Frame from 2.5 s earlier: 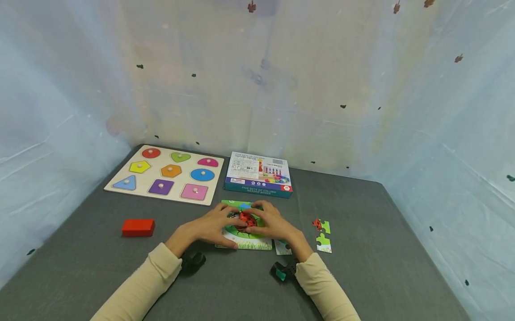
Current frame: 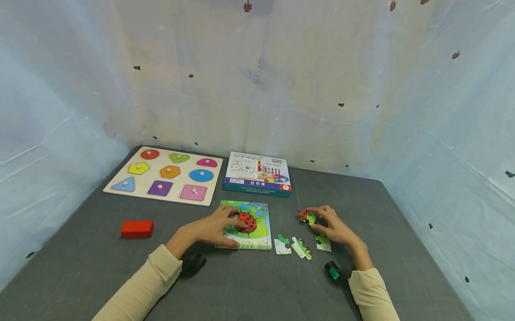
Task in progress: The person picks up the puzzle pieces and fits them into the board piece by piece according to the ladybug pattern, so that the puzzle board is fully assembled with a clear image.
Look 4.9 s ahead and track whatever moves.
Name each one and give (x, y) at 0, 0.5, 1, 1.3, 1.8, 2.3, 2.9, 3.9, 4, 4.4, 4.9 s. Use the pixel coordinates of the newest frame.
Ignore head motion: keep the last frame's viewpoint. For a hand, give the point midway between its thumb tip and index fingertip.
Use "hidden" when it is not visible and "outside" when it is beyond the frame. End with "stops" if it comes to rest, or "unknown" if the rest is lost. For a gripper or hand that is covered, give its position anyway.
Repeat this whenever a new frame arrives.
red and green ladybug puzzle piece: (307, 218) (280, 215) (258, 221) stops
right hand: (306, 220) (279, 217) (257, 223) stops

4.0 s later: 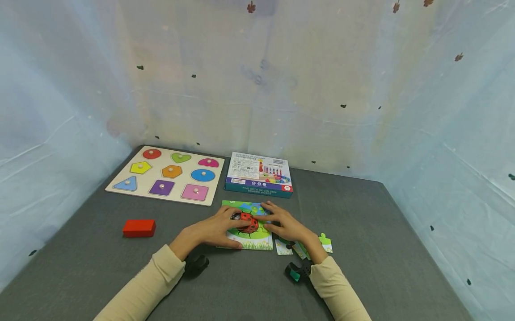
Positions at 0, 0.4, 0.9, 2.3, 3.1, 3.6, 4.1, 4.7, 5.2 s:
white and dark green puzzle piece: (284, 248) (284, 248) (284, 248) (284, 248) (284, 245) (273, 237) (237, 234) (230, 232) (230, 231)
left hand: (243, 237) (243, 237) (242, 235) (224, 233) (224, 233) (224, 232) (227, 230) stops
right hand: (256, 223) (256, 223) (256, 223) (268, 215) (279, 246) (269, 238) (233, 236) (226, 238) (225, 237)

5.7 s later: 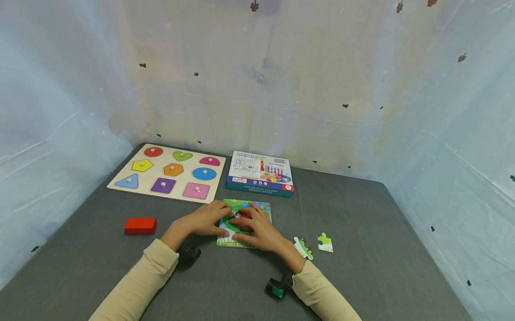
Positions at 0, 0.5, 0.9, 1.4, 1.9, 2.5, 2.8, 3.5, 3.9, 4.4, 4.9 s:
right hand: (229, 231) (228, 231) (228, 231) (227, 232) (227, 232) (255, 227) (286, 235) (297, 252) stops

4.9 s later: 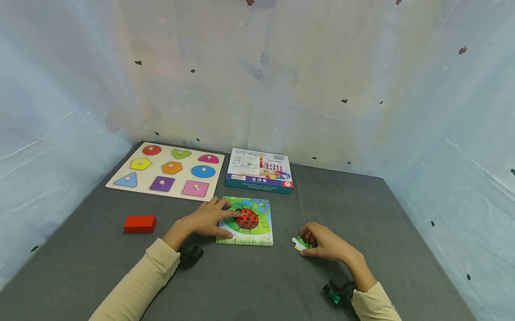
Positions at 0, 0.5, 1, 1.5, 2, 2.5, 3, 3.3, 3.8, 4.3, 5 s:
long white, green and red puzzle piece: (303, 243) (279, 236) (249, 228) (245, 231) stops
right hand: (296, 247) (273, 237) (243, 231) (239, 234) (239, 236) (240, 233) (244, 223) (244, 223) (267, 217) (322, 238) (319, 238)

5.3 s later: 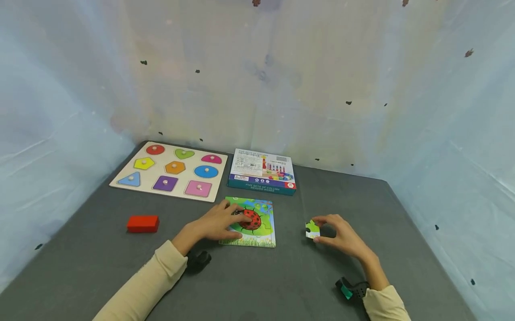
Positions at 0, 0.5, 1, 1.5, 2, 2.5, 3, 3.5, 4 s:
lime green and white puzzle piece: (312, 230) (280, 230) (268, 231) (266, 232) stops
right hand: (311, 232) (278, 232) (266, 235) (263, 235) (264, 234) (261, 235) (261, 236) (262, 234) (261, 232)

